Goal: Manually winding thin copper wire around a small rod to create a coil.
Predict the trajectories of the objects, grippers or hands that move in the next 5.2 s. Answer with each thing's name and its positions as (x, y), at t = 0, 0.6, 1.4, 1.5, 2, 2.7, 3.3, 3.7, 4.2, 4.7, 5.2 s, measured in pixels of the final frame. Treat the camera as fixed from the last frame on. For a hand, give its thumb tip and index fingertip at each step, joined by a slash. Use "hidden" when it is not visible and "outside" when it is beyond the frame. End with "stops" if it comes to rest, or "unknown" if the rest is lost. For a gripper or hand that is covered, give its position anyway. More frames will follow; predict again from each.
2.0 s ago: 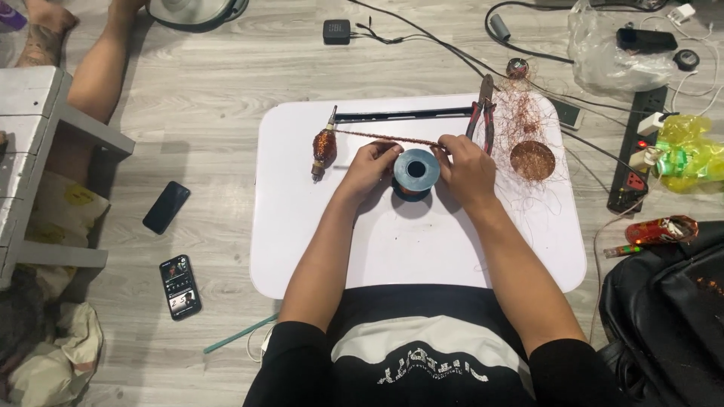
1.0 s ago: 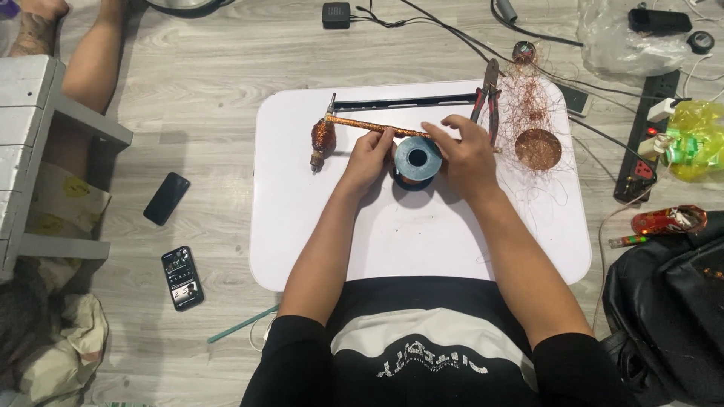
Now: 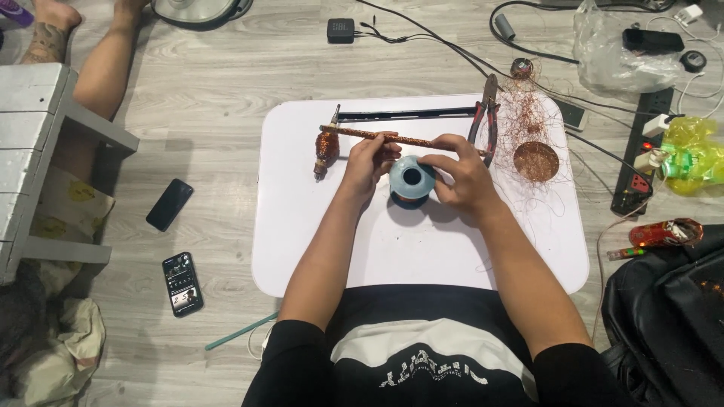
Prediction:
thin rod wrapped in copper wire: (407, 140) (409, 142) (410, 141) (409, 141) (413, 144) (411, 142) (415, 140) (405, 144) (393, 142) (391, 145) (393, 152)
left hand: (379, 134)/(391, 140) (384, 134)/(389, 124) (381, 134)/(385, 125) (383, 134)/(384, 128) (382, 137)/(383, 134) (380, 137)/(385, 135) (389, 146)/(393, 143) (383, 151)/(392, 150) (368, 140)/(377, 156) (370, 144)/(381, 149) (375, 147)/(387, 152)
right hand: (433, 169)/(418, 164) (435, 144)/(448, 156) (436, 150)/(446, 147) (437, 153)/(447, 152) (439, 146)/(445, 147) (438, 149)/(443, 147) (437, 149)/(445, 149) (440, 149)/(442, 149) (428, 151)/(435, 145) (423, 154)/(427, 152) (426, 158)/(429, 153)

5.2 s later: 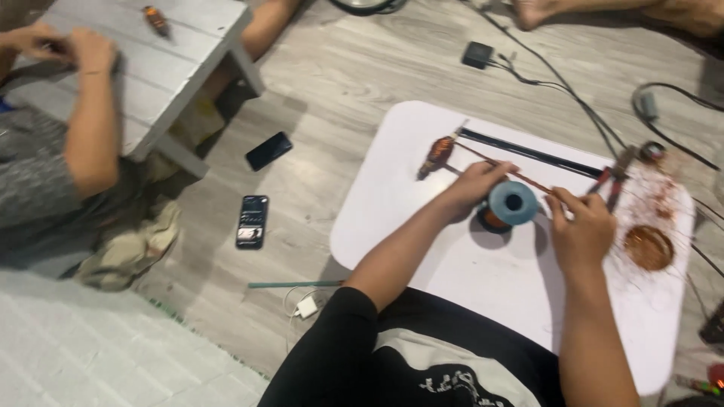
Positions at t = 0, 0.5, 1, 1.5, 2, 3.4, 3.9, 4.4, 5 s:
thin rod wrapped in copper wire: (521, 177) (533, 181) (534, 179) (535, 185) (540, 178) (552, 180) (543, 180) (544, 185) (538, 182)
left hand: (510, 166)/(516, 175) (523, 168)/(523, 163) (506, 161)/(519, 163) (507, 163)/(520, 159) (513, 157)/(522, 155) (520, 162)/(520, 156) (516, 159)/(518, 154) (507, 150)/(515, 150) (492, 145)/(499, 143)
right hand: (553, 197)/(557, 192) (553, 202)/(561, 202) (563, 194)/(566, 204) (562, 201)/(560, 213) (563, 201)/(567, 200) (572, 189)/(579, 193) (566, 203)/(571, 199) (564, 196)/(578, 210) (574, 197)/(599, 207)

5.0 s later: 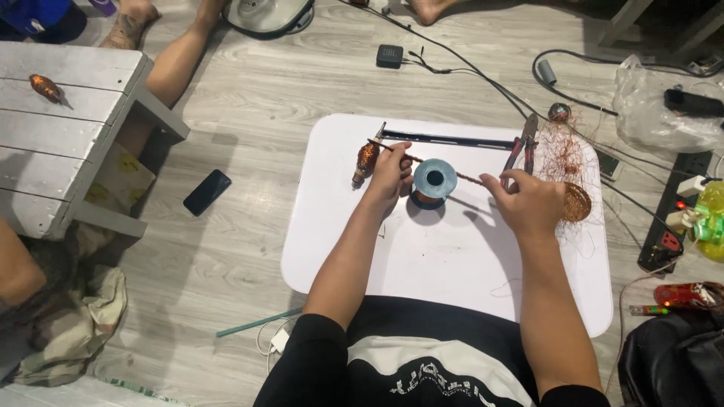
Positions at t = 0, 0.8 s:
right hand: (481, 177)/(504, 181) (532, 160)/(534, 168)

